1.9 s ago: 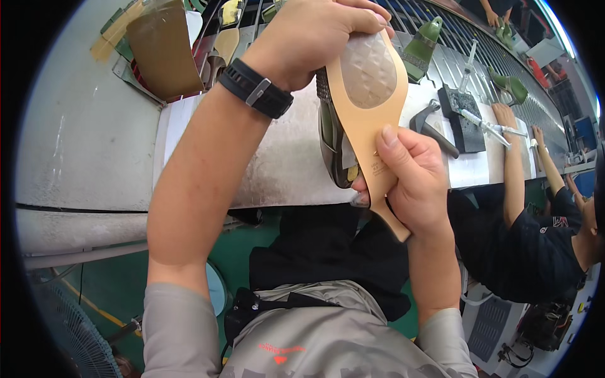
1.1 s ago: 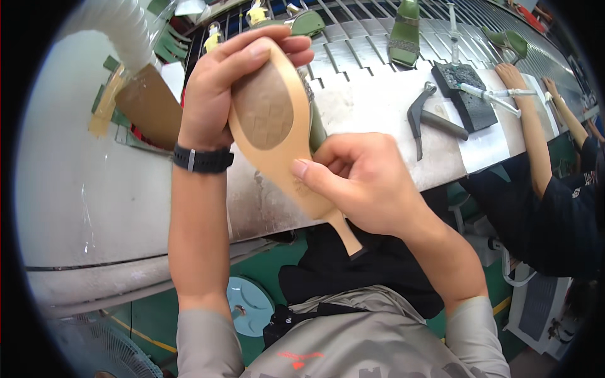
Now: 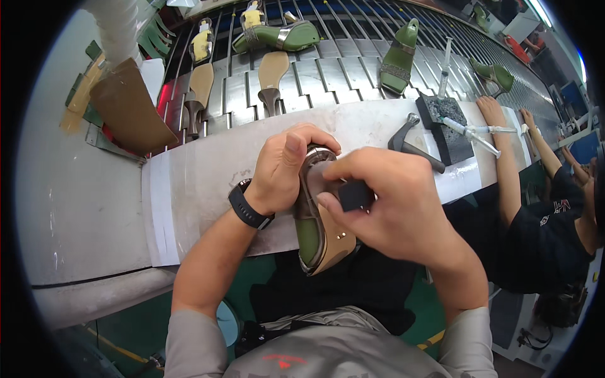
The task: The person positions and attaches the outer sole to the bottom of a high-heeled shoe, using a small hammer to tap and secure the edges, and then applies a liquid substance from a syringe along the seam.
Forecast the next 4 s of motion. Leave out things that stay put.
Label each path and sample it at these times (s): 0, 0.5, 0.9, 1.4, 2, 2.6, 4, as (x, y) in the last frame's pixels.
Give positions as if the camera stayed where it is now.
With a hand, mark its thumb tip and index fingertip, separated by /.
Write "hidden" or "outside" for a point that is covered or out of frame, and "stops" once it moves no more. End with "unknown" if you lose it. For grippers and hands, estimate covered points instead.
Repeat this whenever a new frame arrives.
metallic rhinestone shoe on green last: (308, 217) (302, 206) (299, 207) (284, 214) (308, 216) stops
tan outer sole with metallic heel: (333, 227) (321, 208) (318, 210) (299, 213) (338, 203) stops
left hand: (291, 133)/(333, 147) (278, 130)/(329, 152) (277, 133)/(326, 154) (293, 142)/(314, 147) (333, 114)/(338, 139) (333, 128)/(332, 140) (338, 128)/(334, 138)
right hand: (329, 201)/(328, 166) (323, 203)/(332, 179) (320, 206)/(329, 178) (314, 195)/(307, 169) (340, 162)/(363, 165) (340, 186)/(350, 162) (327, 223)/(338, 176)

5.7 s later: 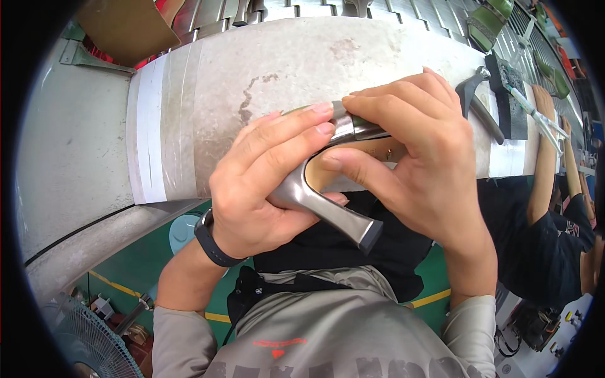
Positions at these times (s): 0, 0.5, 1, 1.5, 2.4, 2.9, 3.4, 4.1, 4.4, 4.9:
metallic rhinestone shoe on green last: (359, 126) (365, 109) (362, 108) (363, 108) (369, 115) (369, 89) (373, 111) (378, 116) (380, 118) (376, 120)
tan outer sole with metallic heel: (326, 165) (355, 157) (357, 157) (354, 175) (367, 201) (367, 138) (391, 130) (396, 128) (400, 120) (393, 126)
small cobbler's hammer: (471, 96) (471, 96) (471, 96) (471, 96) (471, 96) (469, 100) (459, 102) (513, 149) (453, 162) (483, 135)
left hand: (341, 194)/(331, 119) (347, 187)/(355, 102) (354, 187)/(360, 110) (352, 189)/(365, 121) (350, 175)/(362, 123) (361, 156)/(358, 65) (370, 147)/(390, 55) (359, 156)/(408, 68) (352, 158)/(406, 69) (355, 152)/(393, 59)
right hand: (342, 160)/(360, 100) (376, 146)/(380, 84) (369, 152)/(377, 90) (378, 152)/(385, 95) (367, 170)/(377, 101) (471, 110)/(479, 91) (470, 116)/(465, 83) (526, 154)/(494, 123) (461, 164)/(443, 136) (445, 150)/(455, 103)

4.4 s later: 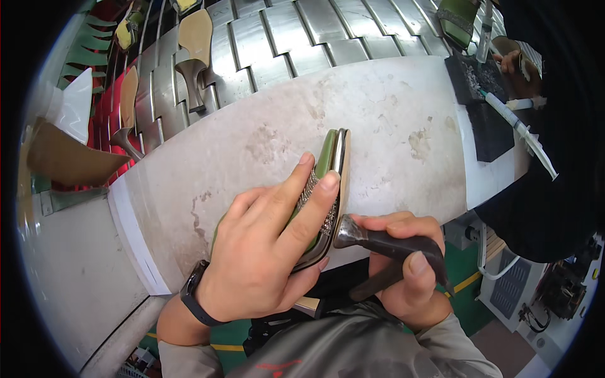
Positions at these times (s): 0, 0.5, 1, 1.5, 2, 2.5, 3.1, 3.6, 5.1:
metallic rhinestone shoe on green last: (317, 222) (310, 230) (319, 225) (313, 235) (314, 235) (280, 235) (280, 232) (272, 238) (300, 219)
tan outer sole with metallic heel: (338, 217) (330, 230) (334, 225) (325, 244) (320, 254) (272, 278) (282, 267) (269, 275) (314, 227)
small cobbler's hammer: (402, 250) (428, 234) (424, 141) (407, 280) (310, 342) (308, 337) (291, 343) (298, 344) (428, 220)
left hand: (305, 254)/(329, 166) (305, 251)/(310, 161) (304, 260)/(312, 166) (301, 253)/(307, 161) (298, 257)/(302, 170) (270, 249)/(268, 197) (271, 246)/(264, 202) (250, 232)/(256, 200) (315, 235)/(290, 137)
right hand: (412, 251)/(391, 219) (381, 255)/(386, 206) (393, 144)/(386, 125) (357, 296)/(369, 242) (289, 320)/(302, 304) (294, 322)/(296, 308) (283, 323)/(277, 311) (286, 318)/(281, 308) (379, 191)/(372, 165)

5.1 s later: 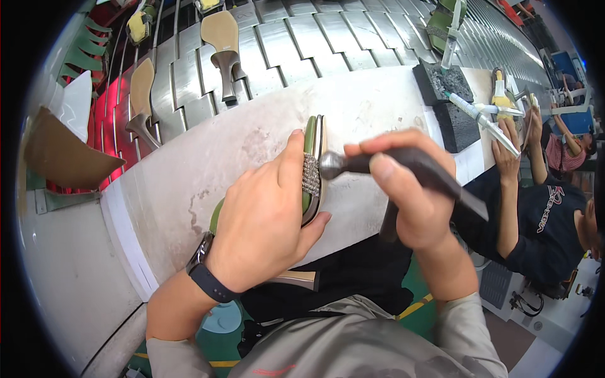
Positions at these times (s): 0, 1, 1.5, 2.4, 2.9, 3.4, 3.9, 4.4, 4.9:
metallic rhinestone shoe on green last: (307, 194) (228, 265) (241, 316) (237, 253) (240, 252) (239, 247) (238, 249) (241, 247) (247, 251)
tan outer sole with metallic heel: (320, 200) (358, 264) (271, 287) (264, 235) (263, 231) (263, 229) (255, 229) (261, 226) (266, 229)
small cobbler's hammer: (411, 168) (460, 372) outside (360, 315) (347, 352) (365, 351) (342, 307) (350, 368) (347, 277)
left hand: (318, 211)/(301, 125) (367, 245)/(386, 173) (359, 327)/(323, 367) (299, 287)/(272, 295) (294, 290)/(276, 296) (301, 281)/(270, 287) (287, 283)/(272, 282) (288, 286)/(277, 285) (293, 296)/(288, 294)
right hand: (373, 157)/(366, 141) outside/(460, 348) outside/(410, 350) (335, 335)/(331, 291) (317, 355)/(313, 329) (335, 362)/(332, 337) (326, 328)/(342, 270) (322, 362)/(318, 342) (314, 292)/(319, 263)

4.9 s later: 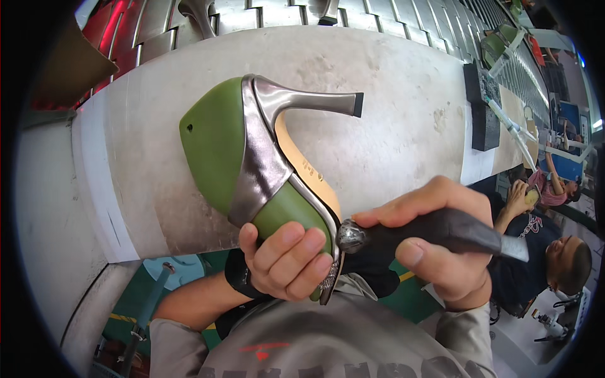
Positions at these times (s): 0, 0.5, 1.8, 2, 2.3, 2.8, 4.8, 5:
metallic rhinestone shoe on green last: (274, 194) (276, 207) (274, 205) (272, 213) (267, 210) (269, 210) (504, 14) (465, 3)
tan outer sole with metallic heel: (304, 170) (321, 190) (312, 176) (311, 169) (314, 187) (314, 189) (453, 44) (438, 35)
small cobbler's hammer: (435, 232) (389, 135) (405, 162) (402, 160) (390, 140) (385, 159) (440, 128) (440, 128)
left hand: (320, 254)/(325, 251) (332, 267)/(337, 264) (264, 113)/(271, 77) (262, 109)/(273, 72) (259, 110)/(270, 74) (259, 115)/(267, 76) (319, 195)/(320, 169) (292, 198)/(301, 182)
right hand: (400, 247)/(393, 215) (355, 148)/(345, 136) (379, 129)/(371, 128) (432, 122)/(406, 127) (416, 97)/(389, 108) (437, 132)/(409, 125) (476, 21)/(466, 19) (454, 1)/(451, 9)

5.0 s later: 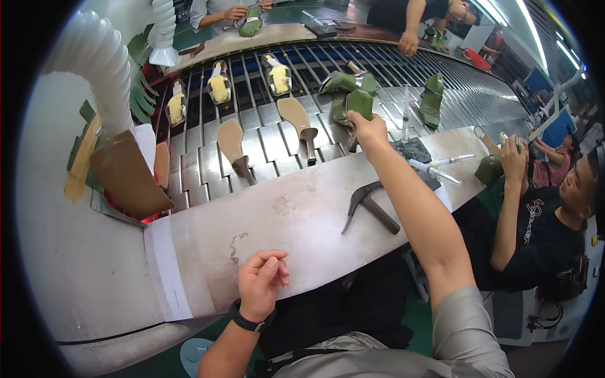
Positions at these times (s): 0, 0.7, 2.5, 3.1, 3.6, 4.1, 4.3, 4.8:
tan outer sole with metallic heel: (298, 121) (295, 122) (319, 193) (305, 230) (298, 215) (285, 223) stops
metallic rhinestone shoe on green last: (278, 77) (278, 77) (235, 261) (172, 311) (175, 320) (185, 324) (185, 317) (225, 308)
left hand: (283, 265)/(286, 257) (293, 290)/(290, 281) (217, 289)/(201, 268) (140, 243)/(164, 207) (164, 231)/(200, 193) (188, 269)/(221, 218) (196, 271)/(229, 213) (253, 318)/(235, 268)
right hand: (347, 111)/(353, 115) (306, 135)/(315, 135) (324, 226)/(320, 216) (318, 260)/(317, 230) (290, 238)/(295, 244) (244, 283)/(244, 237) (244, 283)/(244, 236) (272, 295)/(281, 244)

